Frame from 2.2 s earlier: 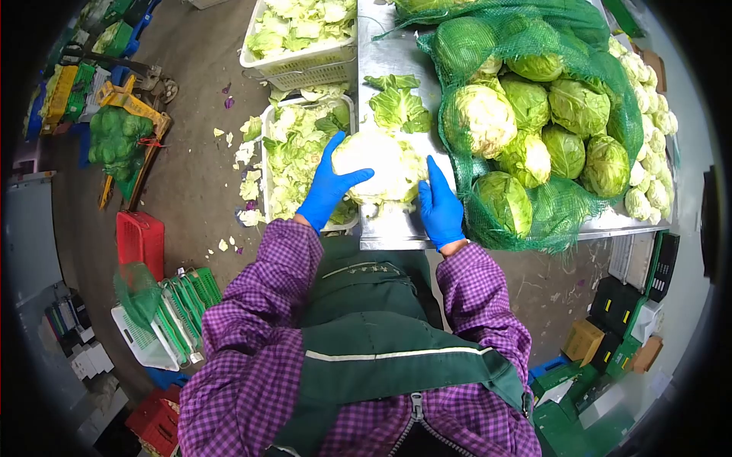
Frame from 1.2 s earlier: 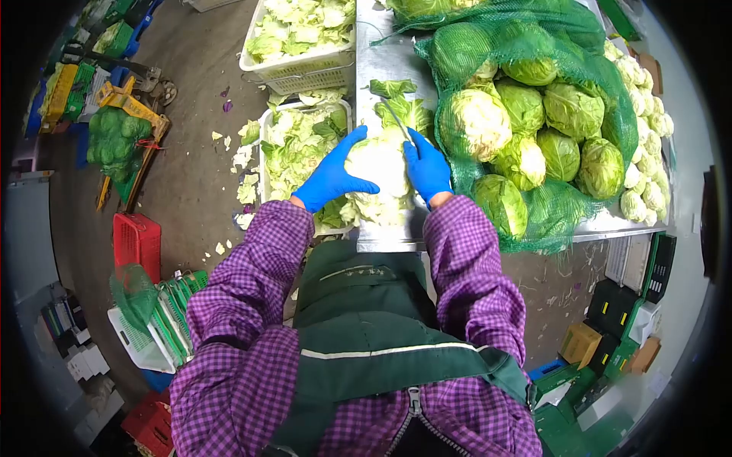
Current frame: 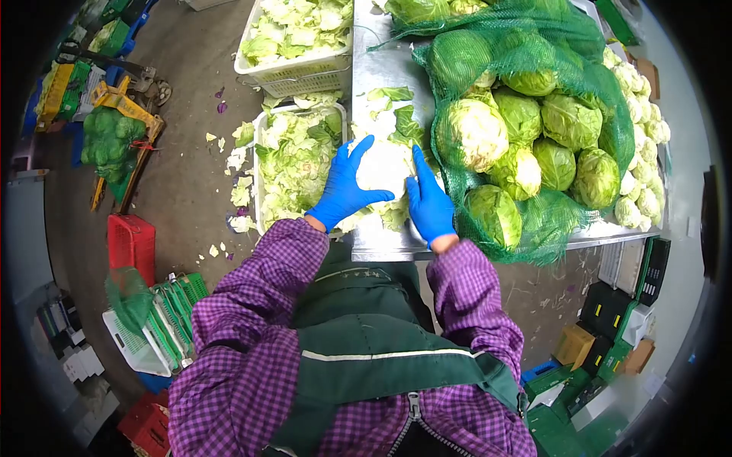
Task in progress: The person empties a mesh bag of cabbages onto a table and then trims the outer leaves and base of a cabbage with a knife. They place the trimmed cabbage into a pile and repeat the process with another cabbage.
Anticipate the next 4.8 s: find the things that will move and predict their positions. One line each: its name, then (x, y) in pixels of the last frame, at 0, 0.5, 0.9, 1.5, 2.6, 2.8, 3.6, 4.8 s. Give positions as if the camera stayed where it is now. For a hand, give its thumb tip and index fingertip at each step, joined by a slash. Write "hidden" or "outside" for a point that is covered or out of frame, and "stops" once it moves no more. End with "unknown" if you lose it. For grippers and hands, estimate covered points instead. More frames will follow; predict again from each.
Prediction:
pale cabbage head: (383, 170) (378, 171) (371, 180) (377, 179) (379, 191) (375, 195) (292, 196) (283, 199)
curved knife with wooden handle: (411, 158) (419, 151) (425, 146) (420, 140) (430, 136) (409, 136) (393, 122) (336, 154)
left hand: (390, 193)/(367, 137) (382, 198)/(363, 139) (366, 214)/(352, 155) (373, 211)/(363, 152) (372, 227)/(369, 162) (366, 229)/(365, 165) (306, 225)/(264, 175) (231, 201)/(264, 176)
right hand: (413, 179)/(424, 148) (414, 174)/(427, 144) (418, 165)/(428, 150) (417, 160)/(425, 142) (412, 165)/(418, 157) (395, 173)/(408, 150) (374, 154)/(387, 146) (318, 198)/(323, 180)

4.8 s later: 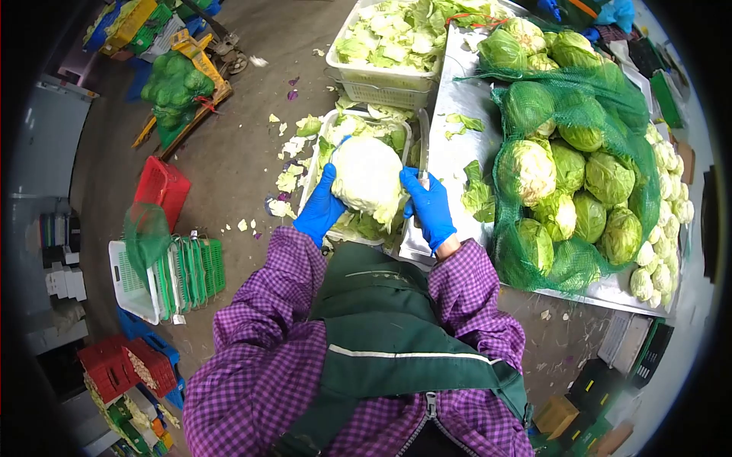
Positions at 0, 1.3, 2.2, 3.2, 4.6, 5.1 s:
pale cabbage head: (366, 173) (446, 202) (428, 200) (412, 192) (362, 186) (368, 198)
curved knife with wooden handle: (424, 149) (477, 184) (459, 192) (442, 181) (399, 185) (381, 178)
left hand: (319, 157)/(350, 150) (428, 230)/(432, 172) (417, 219)/(404, 174) (402, 189)/(401, 177) (362, 202)/(346, 157) (365, 208)/(358, 164)
right hand: (401, 178)/(404, 169) (470, 200)/(477, 192) (444, 205)/(455, 195) (429, 217)/(438, 202) (398, 196)/(400, 183) (399, 204)/(406, 190)

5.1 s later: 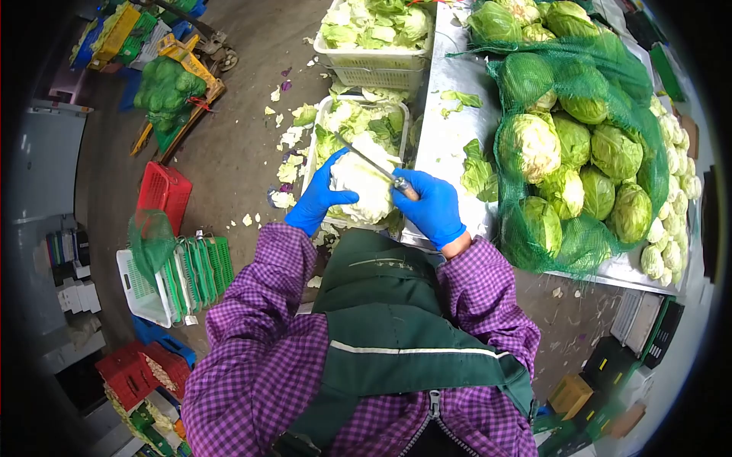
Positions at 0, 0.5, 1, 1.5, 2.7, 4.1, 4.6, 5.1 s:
pale cabbage head: (361, 185) (365, 190) (375, 203) (364, 192) (344, 164) (368, 162) (359, 146) (391, 157)
curved knife with wooden handle: (373, 163) (371, 158) (421, 132) (395, 126) (433, 139) (459, 141) (452, 145) (445, 152)
left hand: (358, 197)/(349, 151) (365, 209)/(361, 151) (363, 226)/(371, 160) (336, 184)/(356, 156) (327, 176)/(325, 143) (354, 175)/(349, 135) (319, 150)/(348, 132) (349, 145)/(380, 138)
right hand: (393, 190)/(400, 174) (384, 196)/(397, 169) (411, 164)/(419, 160) (389, 166)/(388, 155) (414, 177)/(420, 181) (442, 171)/(445, 163) (425, 178)/(422, 170) (415, 192)/(432, 169)

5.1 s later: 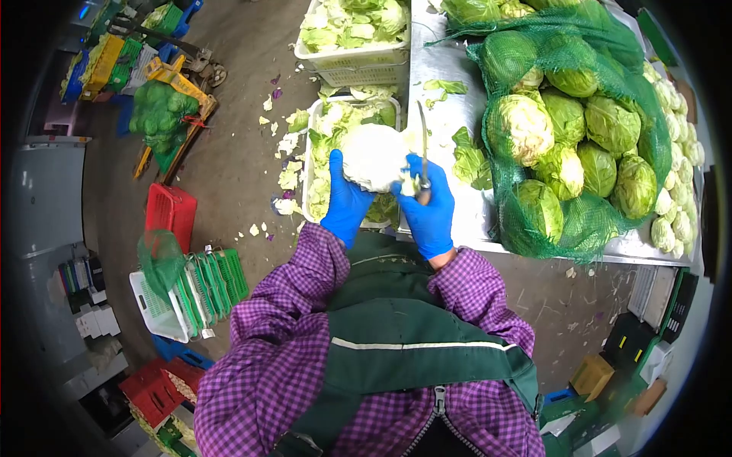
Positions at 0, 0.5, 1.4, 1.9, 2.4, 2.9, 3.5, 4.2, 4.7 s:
pale cabbage head: (374, 157) (389, 158) (421, 159) (420, 151) (402, 152) (360, 160) (361, 175) (328, 207) (371, 239)
curved knife with wooden handle: (424, 146) (443, 161) (435, 167) (439, 156) (451, 133) (353, 151) (358, 140) (369, 137) (355, 177)
left hand: (329, 151)/(361, 139) (336, 157)/(369, 130) (431, 151)/(407, 146) (434, 139)/(402, 144) (378, 143)/(396, 141) (323, 143)/(357, 145) (330, 171)/(356, 161) (294, 238)/(308, 201) (365, 260)/(333, 209)
right hand: (398, 191)/(413, 165) (417, 196)/(429, 165) (432, 197)/(439, 191) (442, 184)/(449, 179) (446, 171)/(457, 148) (381, 173)/(377, 128) (376, 158)/(370, 129) (391, 186)/(378, 137) (394, 225)/(371, 191)

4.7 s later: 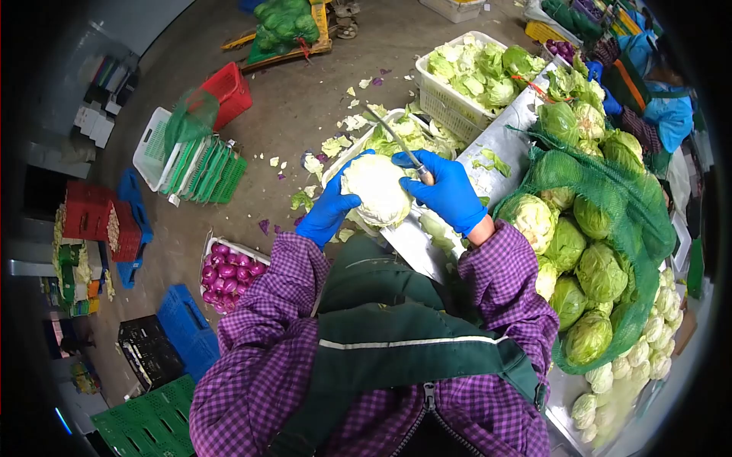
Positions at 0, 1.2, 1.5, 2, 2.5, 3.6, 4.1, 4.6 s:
pale cabbage head: (376, 190) (368, 174) (373, 174) (369, 164) (371, 176) (368, 168) (370, 171) (361, 153)
curved knife with wooden handle: (400, 142) (397, 154) (410, 133) (420, 143) (430, 156) (435, 141) (418, 114) (410, 131)
left hand: (362, 196)/(366, 159) (378, 191)/(361, 141) (382, 196)/(365, 145) (375, 184)/(357, 135) (372, 185)/(365, 149) (343, 164)/(361, 156) unknown
right hand: (399, 187)/(401, 160) (386, 176)/(396, 148) (404, 169)/(406, 159) (408, 167)/(420, 133) (423, 163)/(423, 149) (407, 170)/(407, 159) (402, 150)/(398, 147) (391, 166)/(396, 168)

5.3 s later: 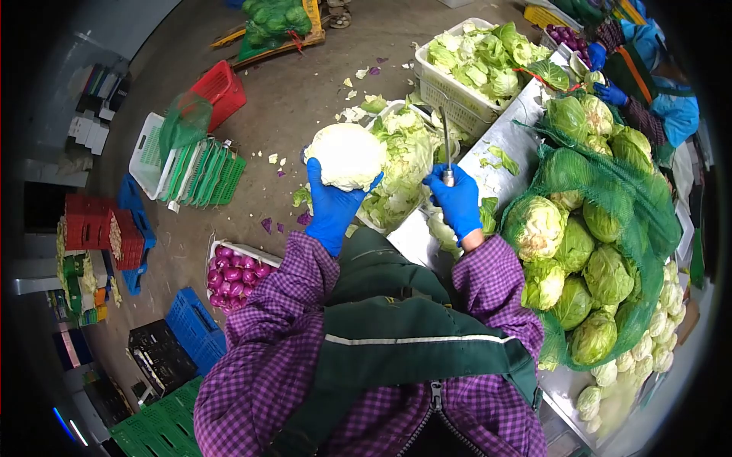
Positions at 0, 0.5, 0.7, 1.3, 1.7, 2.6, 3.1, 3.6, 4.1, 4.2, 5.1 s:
pale cabbage head: (345, 157) (355, 160) (353, 157) (373, 165) (381, 185) (384, 181) (385, 174) (390, 175) (397, 178) (396, 177) (404, 172)
curved knife with wooden handle: (446, 145) (414, 138) (408, 168) (456, 148) (436, 131) (443, 188) (445, 149) (438, 147) (434, 153) (439, 174) (482, 164)
left hand: (310, 159)/(343, 144) (313, 159)/(351, 141) (310, 155)/(350, 141) (330, 151)/(370, 143) (342, 160)/(374, 159) (343, 171)/(374, 167) (366, 186)/(376, 146) (376, 185)/(381, 145) (379, 183)/(391, 152) (367, 175)/(385, 161) (358, 158)/(402, 161)
right hand: (428, 177)/(431, 174) (402, 175)/(401, 159) (404, 209)/(399, 201) (426, 178)/(423, 158) (416, 165)/(415, 152) (417, 195)/(424, 159) (416, 187)/(426, 169) (421, 186)/(428, 163) (425, 195)/(428, 193) (428, 216)/(433, 214) (439, 190)/(444, 188)

